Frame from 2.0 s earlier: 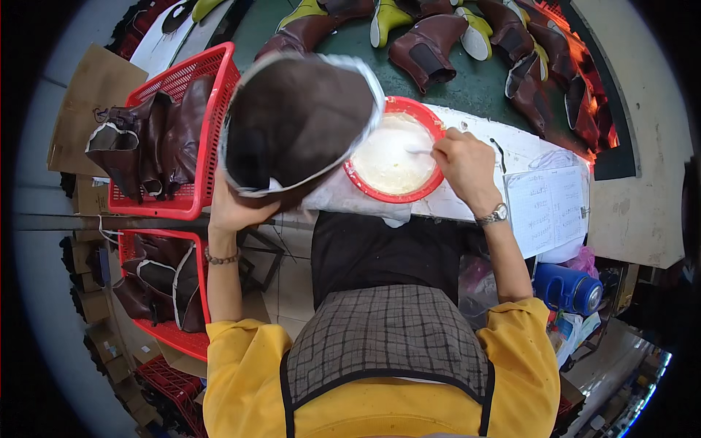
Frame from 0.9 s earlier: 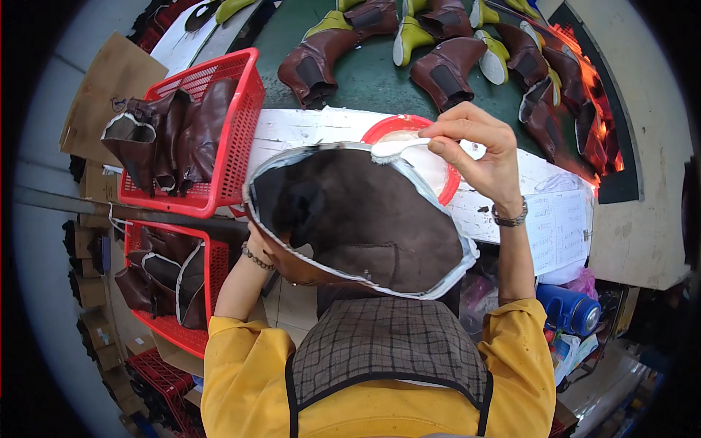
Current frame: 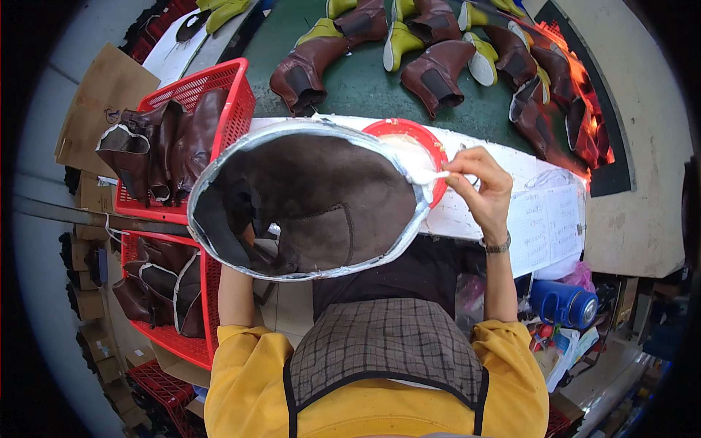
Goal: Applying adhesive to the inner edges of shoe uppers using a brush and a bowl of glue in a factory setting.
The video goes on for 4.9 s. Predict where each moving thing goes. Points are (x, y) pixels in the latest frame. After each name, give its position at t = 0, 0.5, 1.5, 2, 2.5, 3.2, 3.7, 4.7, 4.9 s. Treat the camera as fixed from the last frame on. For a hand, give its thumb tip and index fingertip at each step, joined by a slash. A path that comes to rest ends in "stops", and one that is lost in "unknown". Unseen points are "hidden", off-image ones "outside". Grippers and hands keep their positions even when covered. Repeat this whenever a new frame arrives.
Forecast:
white glue brush: (438, 175) (444, 165) (452, 178) (453, 165) (453, 165) (453, 165) (453, 165) (465, 162) (454, 162)
brown leather boot upper: (309, 201) (231, 61) (298, 25) stops
brown leather boot upper: (307, 71) (307, 71) (307, 71) (296, 74) (295, 64) (334, 59) (372, 68) stops
brown leather boot upper: (364, 20) (364, 20) (364, 20) (364, 20) (382, 16) (390, 18) stops
brown leather boot upper: (188, 293) (188, 293) (188, 293) (188, 293) (188, 293) (188, 293) (188, 293) (289, 159) (299, 173)
left hand: (231, 221)/(260, 174) (192, 97)/(212, 75) (293, 52)/(254, 39) (289, 91)/(278, 88) (285, 96)/(279, 91) (327, 73)/(324, 74) (297, 88)/(270, 53) (291, 188)/(246, 147) (315, 212)/(275, 148)
right hand: (446, 179)/(448, 169) (462, 167)/(461, 172) (463, 175)/(457, 181) (455, 117)/(457, 101) (367, 41)/(366, 41) (385, 91)/(368, 87) (514, 172)/(509, 151) (472, 180)/(471, 166) (469, 172)/(469, 162)

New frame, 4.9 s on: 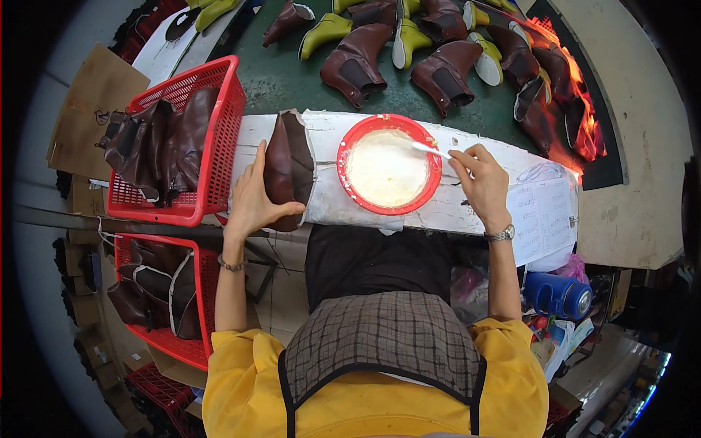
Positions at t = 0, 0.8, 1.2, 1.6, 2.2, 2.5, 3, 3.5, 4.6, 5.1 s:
white glue brush: (438, 152) (389, 149) (388, 165) (419, 153) (416, 153) (401, 129) (396, 168) (405, 155) (402, 150) (374, 135)
brown leather boot upper: (287, 170) (316, 214) (304, 165) (285, 164) (300, 157) (329, 167) (320, 120) (315, 110) (307, 207) (312, 217)
left hand: (301, 207)/(261, 144) (314, 189)/(315, 178) (291, 140)/(288, 131) (300, 169)/(263, 122) (292, 213)/(254, 158) (306, 233)/(269, 173) (317, 190)/(257, 148) (297, 173)/(266, 122) (252, 212)/(250, 185) (260, 223)/(265, 196)
right hand: (454, 163)/(454, 153) (409, 153)/(408, 140) (400, 174)/(404, 161) (434, 159)/(438, 157) (431, 164)/(434, 158) (414, 137)/(416, 128) (413, 179)/(417, 164) (424, 165)/(425, 162) (425, 156)/(426, 146) (400, 140)/(398, 127)

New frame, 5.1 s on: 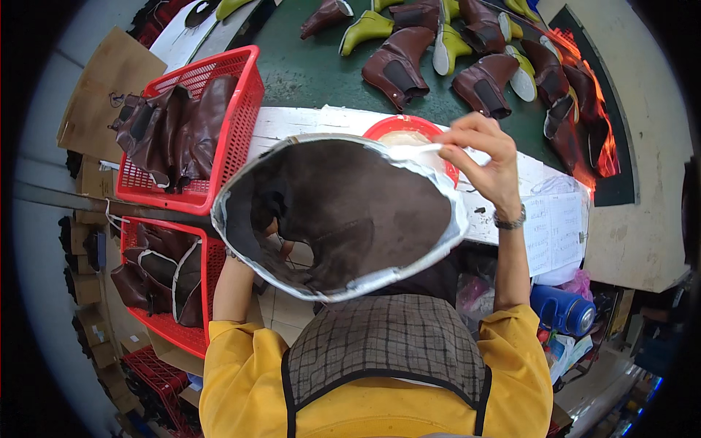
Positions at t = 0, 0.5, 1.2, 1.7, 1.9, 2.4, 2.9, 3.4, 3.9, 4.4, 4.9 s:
white glue brush: (425, 148) (412, 146) (474, 80) (476, 137) (477, 137) (480, 145) (483, 151) (481, 147) (481, 136) (476, 130) (478, 131)
brown leather boot upper: (326, 16) (326, 16) (326, 16) (326, 16) (326, 16) (326, 16) (335, 8) (355, 14) stops
brown leather boot upper: (337, 217) (378, 228) (299, 119) (294, 44) (299, 46) (279, 13) (281, 24) stops
brown leather boot upper: (187, 283) (187, 283) (187, 283) (187, 283) (187, 283) (187, 283) (187, 283) (187, 283) (187, 283) (187, 282) (157, 287)
left hand: (286, 222)/(292, 194) (305, 191)/(333, 170) (265, 164)/(295, 128) (287, 67)/(294, 59) (293, 65)/(295, 57) (279, 40)/(264, 22) (323, 27)/(311, 4) (292, 39)/(286, 36) (333, 117)/(335, 104) (185, 266)/(178, 265) (147, 303)/(141, 298)
right hand: (443, 152)/(442, 139) (432, 145)/(431, 134) (478, 94)/(472, 92) (475, 150)/(470, 150) (477, 151)/(471, 151) (478, 160)/(474, 160) (482, 162)/(477, 163) (478, 158)/(473, 158) (479, 150)/(474, 150) (477, 141)/(473, 140) (477, 141)/(474, 140)

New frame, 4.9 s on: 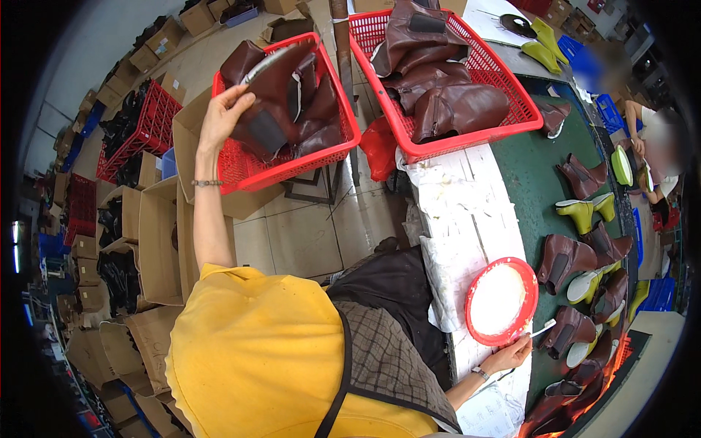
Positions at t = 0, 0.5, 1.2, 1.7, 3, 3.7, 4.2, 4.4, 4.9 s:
white glue brush: (536, 333) (543, 331) (502, 335) (520, 339) (526, 317) (504, 336) (519, 342) (527, 333) (526, 342)
brown leather boot upper: (268, 101) (473, 217) (497, 237) (500, 231) (464, 213) (480, 236) (497, 232) (503, 280) (536, 277)
left hand: (251, 98)/(251, 88) (467, 199)/(482, 183) (479, 258)/(534, 240) (517, 218)/(531, 214) (488, 212)/(500, 193) (430, 249)/(496, 216) (434, 242)/(498, 209) (441, 275)/(509, 252) (466, 292)/(532, 240)
right hand: (529, 337)/(527, 333) (531, 338)/(528, 333) (504, 342)/(509, 342) (517, 352)/(520, 350) (524, 329)/(527, 326) (505, 345)/(507, 342) (513, 354)/(517, 353) (526, 344)/(533, 340) (522, 351)/(533, 348)

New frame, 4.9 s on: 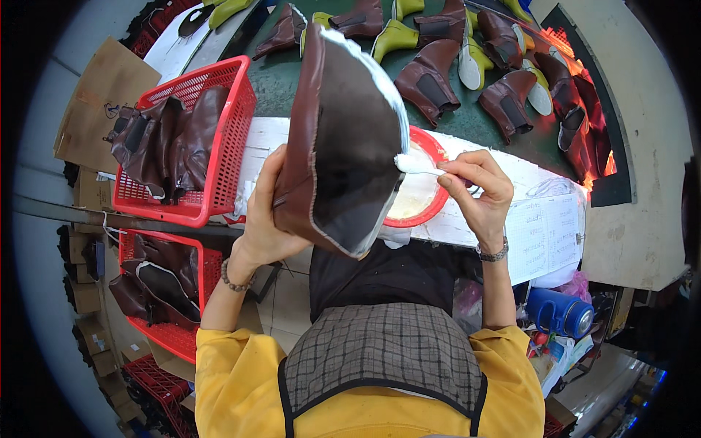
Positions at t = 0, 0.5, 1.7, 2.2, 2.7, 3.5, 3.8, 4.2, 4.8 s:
white glue brush: (432, 170) (408, 199) (402, 142) (356, 151) (478, 151) (478, 142) (477, 147) (443, 159) (451, 174)
brown leather boot upper: (342, 142) (351, 109) (342, 213) (362, 223) (321, 79) (334, 66) stops
brown leather boot upper: (166, 291) (166, 291) (166, 291) (166, 291) (166, 291) (166, 291) (174, 287) (182, 302) (293, 171)
left hand: (328, 226)/(277, 150) (324, 160)/(309, 117) (261, 251)/(304, 214) (271, 257)/(329, 220) (296, 91)/(312, 86) (136, 228)/(126, 226) (168, 289)/(154, 291) (152, 278)/(154, 255) (305, 142)/(299, 128)
right hand: (441, 179)/(445, 164) (429, 200)/(427, 190) (421, 145)/(421, 132) (382, 147)/(376, 132) (477, 163)/(470, 165) (480, 153)/(473, 158) (477, 158)/(471, 162) (460, 165)/(461, 160) (461, 181)/(463, 175)

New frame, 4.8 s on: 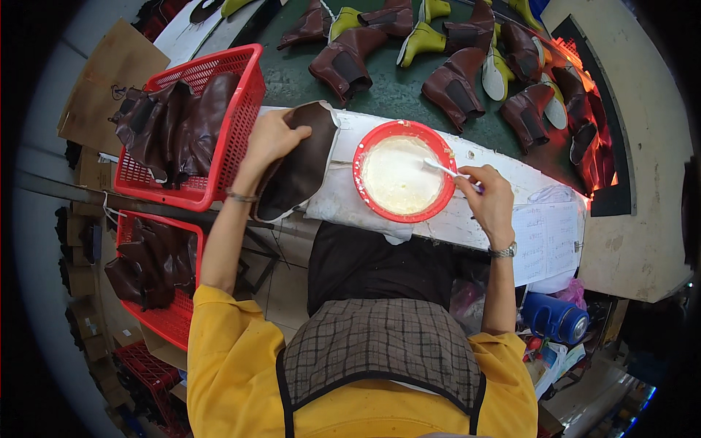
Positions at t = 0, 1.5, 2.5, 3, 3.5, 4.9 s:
white glue brush: (451, 172) (444, 168) (404, 174) (429, 164) (411, 144) (480, 126)
brown leather boot upper: (296, 161) (318, 140) (335, 108) (321, 124) (303, 177) (291, 121)
left hand: (309, 132)/(304, 118) (305, 195)/(305, 126) (333, 164)/(280, 115) (304, 191)/(273, 116) (235, 236)/(253, 180) (245, 157)/(282, 125)
right hand: (461, 179)/(464, 174) (455, 173)/(458, 171) (415, 184)/(419, 169) (438, 170)/(442, 165) (426, 153)/(427, 140) (476, 140)/(469, 139)

